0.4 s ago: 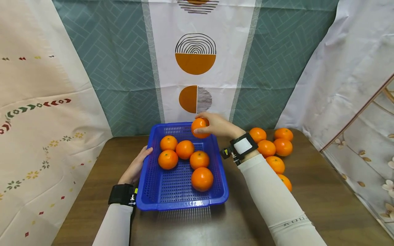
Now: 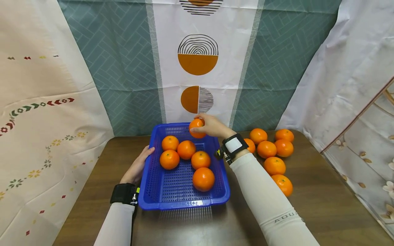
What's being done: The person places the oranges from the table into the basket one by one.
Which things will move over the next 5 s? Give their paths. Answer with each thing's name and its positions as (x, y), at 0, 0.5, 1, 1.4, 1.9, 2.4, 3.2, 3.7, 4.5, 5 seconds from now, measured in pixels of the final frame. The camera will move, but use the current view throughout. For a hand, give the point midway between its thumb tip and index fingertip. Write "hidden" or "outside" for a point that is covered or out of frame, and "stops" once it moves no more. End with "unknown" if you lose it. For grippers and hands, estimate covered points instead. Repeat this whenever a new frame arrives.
orange: (198, 128) (199, 134) (200, 139) (199, 142) stops
right hand: (191, 124) (192, 130) (192, 138) (195, 139) (195, 141) (195, 139) (204, 126) (220, 126) (235, 138) (237, 141)

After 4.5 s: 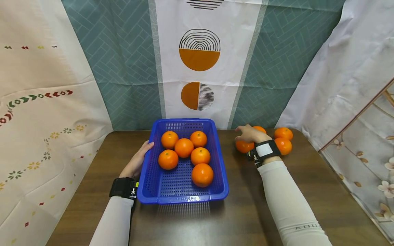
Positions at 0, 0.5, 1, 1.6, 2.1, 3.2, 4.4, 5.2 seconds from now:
orange: (244, 145) (244, 145) (243, 145) (243, 143) (242, 143) (235, 130) (200, 127) (190, 145)
right hand: (234, 135) (236, 138) (234, 143) (233, 145) (233, 144) (227, 130) (190, 126) (179, 147)

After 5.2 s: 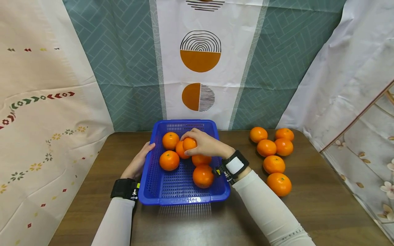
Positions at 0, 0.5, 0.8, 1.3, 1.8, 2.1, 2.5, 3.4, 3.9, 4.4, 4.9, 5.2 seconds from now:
orange: (191, 146) (184, 154) (184, 160) (184, 164) (184, 165) (184, 167) stops
right hand: (181, 148) (176, 156) (175, 164) (175, 168) (175, 169) (176, 170) (176, 169) (176, 167) (176, 166) (176, 159) (191, 148) (206, 142)

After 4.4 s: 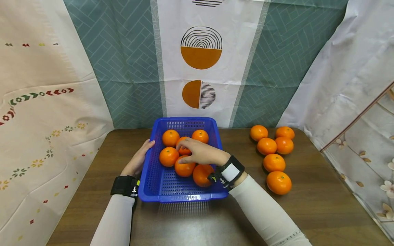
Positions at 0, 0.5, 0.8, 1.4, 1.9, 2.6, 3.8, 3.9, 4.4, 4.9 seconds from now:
large orange: (279, 182) (279, 182) (279, 182) (279, 182) (279, 182) (279, 182) (284, 178) (284, 177) (283, 170) (277, 156)
right hand: (176, 157) (191, 146) (206, 140) (252, 135) (275, 157) (274, 169) (281, 170) (281, 168) (277, 163) (270, 152)

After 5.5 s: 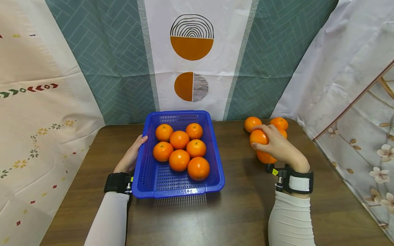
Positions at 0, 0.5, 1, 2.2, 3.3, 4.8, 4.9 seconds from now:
large orange: (260, 140) (256, 134) (249, 129) (219, 123) (172, 145) (161, 173) (161, 173)
right hand: (253, 138) (249, 131) (241, 126) (209, 123) (162, 147) (152, 178) (152, 179)

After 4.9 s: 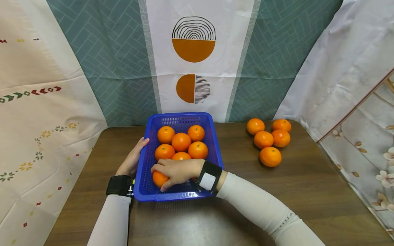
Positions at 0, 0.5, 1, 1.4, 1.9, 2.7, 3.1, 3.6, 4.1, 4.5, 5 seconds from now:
right hand: (154, 182) (154, 181) (154, 179) (155, 179) (154, 178) (159, 160) (162, 149) (175, 136) (205, 127) (227, 122) (258, 129)

